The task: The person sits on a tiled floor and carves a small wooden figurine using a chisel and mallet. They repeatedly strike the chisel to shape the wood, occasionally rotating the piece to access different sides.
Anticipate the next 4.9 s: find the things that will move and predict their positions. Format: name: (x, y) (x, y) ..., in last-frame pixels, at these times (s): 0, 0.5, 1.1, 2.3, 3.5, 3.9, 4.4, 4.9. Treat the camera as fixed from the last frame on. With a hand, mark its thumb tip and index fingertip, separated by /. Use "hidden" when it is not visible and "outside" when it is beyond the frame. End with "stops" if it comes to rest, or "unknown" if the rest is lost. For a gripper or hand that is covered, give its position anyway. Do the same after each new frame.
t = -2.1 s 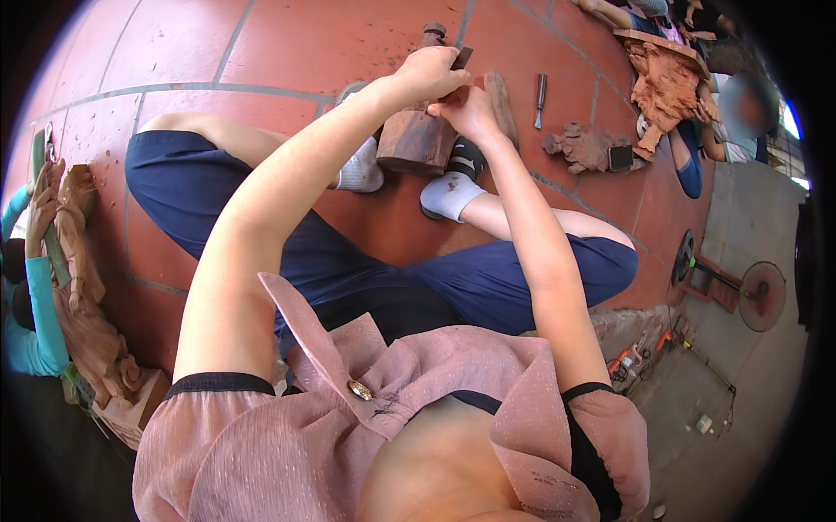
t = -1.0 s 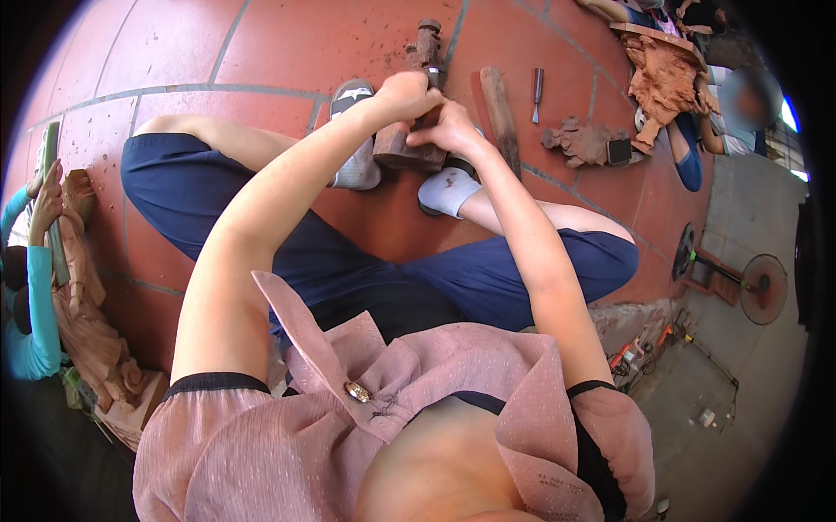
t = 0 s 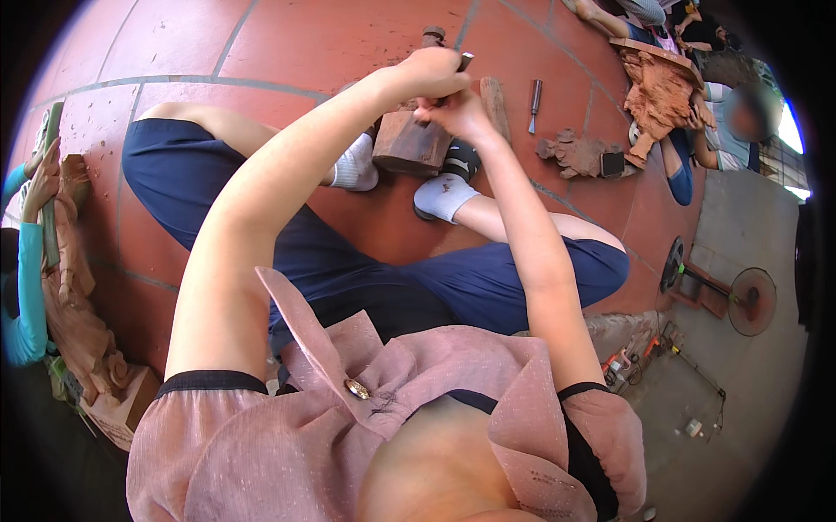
long flat steel chisel: (457, 73) (428, 88) (457, 66) hidden (717, 178) (690, 162) (691, 164) (679, 134)
left hand: (462, 80)/(445, 83) (435, 93)/(418, 96) (461, 71)/(453, 69) (402, 110)/(404, 91) (385, 191)/(404, 148) (399, 167)/(416, 111) (417, 84)/(397, 92) (430, 90)/(414, 95)
right hand: (416, 115)/(424, 103) (401, 134)/(410, 120) (426, 100)/(434, 91) (432, 128)/(445, 121) (692, 152)/(691, 144) (666, 136)/(667, 118) (674, 136)/(662, 118) (661, 108)/(645, 100)

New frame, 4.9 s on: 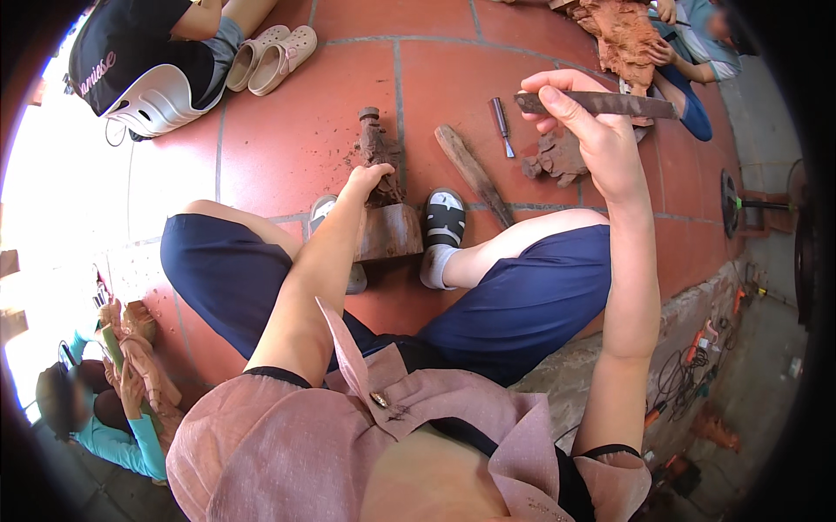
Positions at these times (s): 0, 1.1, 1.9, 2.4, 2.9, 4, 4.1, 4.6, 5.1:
small dark wooden figurine on block base: (383, 189) (376, 205) (371, 203) (390, 189) (386, 199) (390, 212) stops
long flat steel chisel: (596, 103) (461, 200) (413, 216) (447, 194) (461, 189) (469, 194) (465, 197) (451, 188) (458, 190)
left hand: (392, 168)/(384, 176) (376, 187)/(361, 198) (381, 191)/(359, 199) (394, 191)/(377, 198) (384, 196)/(378, 209) (335, 215)/(337, 210) (332, 215)/(333, 211) (378, 241)/(364, 245) (396, 202)/(397, 191)
right hand: (549, 89)/(532, 91) (429, 198)/(421, 186) (393, 204)/(394, 195) (427, 182)/(426, 176) (436, 181)/(428, 182) (449, 200)/(451, 204) (445, 205)/(448, 207) (429, 208)/(429, 199) (433, 211)/(435, 203)

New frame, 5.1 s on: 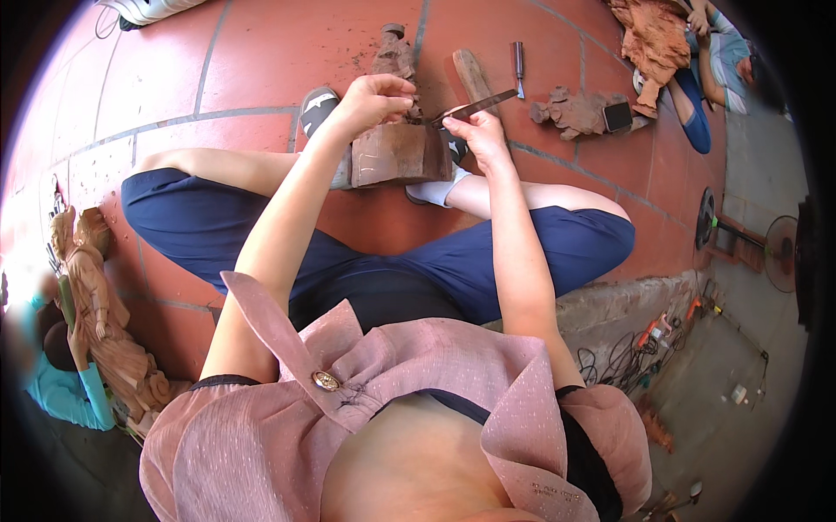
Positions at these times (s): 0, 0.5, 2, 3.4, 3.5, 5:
small dark wooden figurine on block base: (398, 115) (398, 115) (398, 115) (398, 112) (397, 111) (397, 92)
long flat steel chisel: (474, 107) (461, 101) (400, 94) (464, 104) (463, 104) outside
left hand: (411, 102)/(411, 93) (452, 102)/(458, 94) (406, 95)/(392, 105) (387, 181)/(389, 118) (386, 181)/(388, 118) outside
right hand: (443, 122)/(446, 115) (430, 125)/(433, 116) (398, 143)/(409, 133) (433, 121)/(434, 119) (432, 120)/(434, 119) outside

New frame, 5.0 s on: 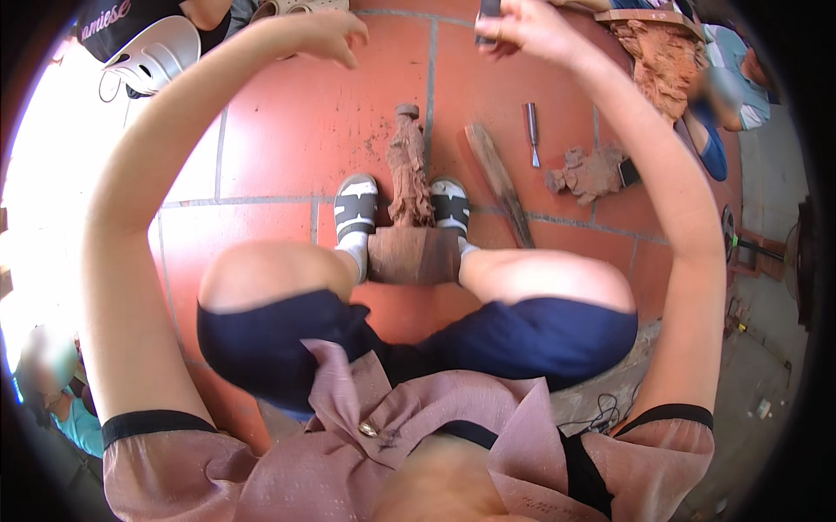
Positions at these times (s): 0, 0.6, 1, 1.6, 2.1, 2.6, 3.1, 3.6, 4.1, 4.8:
small dark wooden figurine on block base: (411, 206) (411, 188) (416, 197) (416, 201) (410, 204) stops
long flat steel chisel: (489, 16) (477, 89) (467, 130) (443, 197) (445, 203) (444, 193) (449, 103) (426, 111) stops
left hand: (346, 62)/(359, 42) (388, 148)/(389, 162) (408, 150)/(409, 159) (408, 180)/(413, 198) (406, 180)/(406, 195) (414, 176)/(406, 193) (422, 100)/(424, 92) (427, 107)/(434, 103) stops
right hand: (481, 29)/(482, 29) (462, 103)/(463, 107) (442, 145)/(448, 142) (424, 235)/(425, 225) (431, 244)/(432, 232) (429, 228)/(431, 219) (425, 128)/(424, 117) (415, 145)/(411, 127) stops

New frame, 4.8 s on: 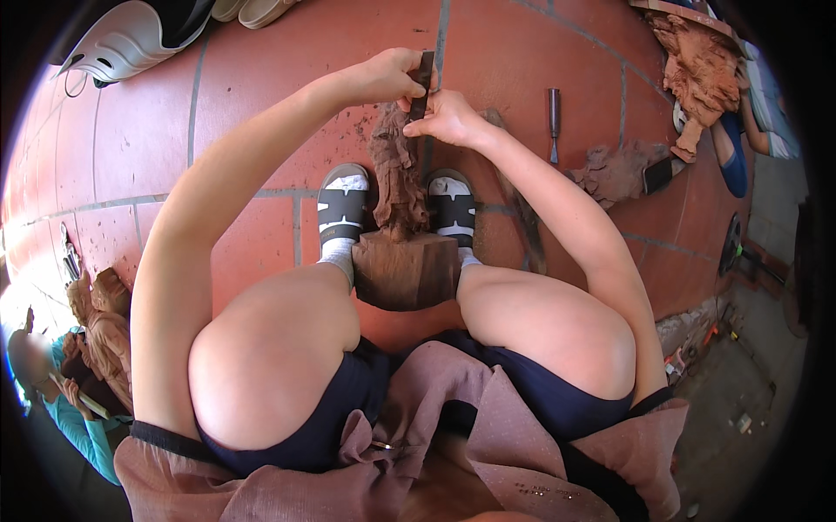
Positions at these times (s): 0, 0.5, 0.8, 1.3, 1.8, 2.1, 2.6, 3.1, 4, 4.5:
long flat steel chisel: (421, 89) (421, 86) (417, 85) (413, 91) (428, 63) (422, 93) (425, 86) (420, 84) (414, 82) (420, 74)
left hand: (422, 91)/(430, 84) (434, 80)/(420, 88) (430, 79)/(415, 89) (426, 86)/(412, 95) (439, 58)/(431, 58) (431, 85)/(425, 88) (432, 82)/(423, 84) (430, 79)/(418, 77) (424, 81)/(412, 86) (432, 77)/(424, 77)
right hand: (408, 134)/(405, 112) (404, 131)/(405, 113) (406, 132)/(410, 116) (402, 139)/(405, 120) (415, 105)/(419, 95) (410, 135)/(411, 120) (410, 130)/(410, 115) (407, 131)/(411, 112) (401, 124)/(403, 110) (413, 123)/(414, 109)

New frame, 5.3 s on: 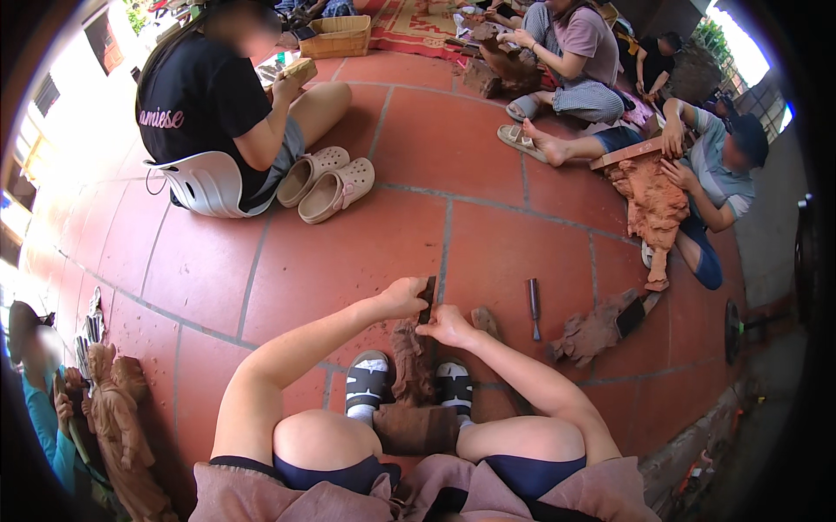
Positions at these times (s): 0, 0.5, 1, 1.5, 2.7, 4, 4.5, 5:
left hand: (424, 306)/(426, 300) (423, 306)/(424, 300) (437, 291)/(435, 288) (436, 289)/(433, 288) (438, 284)/(435, 280) (437, 296)/(436, 293) (438, 285)/(434, 281) (443, 304)/(436, 309)
right hand: (415, 333)/(420, 321) (421, 330)/(427, 326) (421, 324)/(424, 316) (423, 328)/(419, 314) (421, 326)/(419, 310) (430, 337)/(423, 322) (430, 326)/(428, 317) (429, 343)/(427, 331)

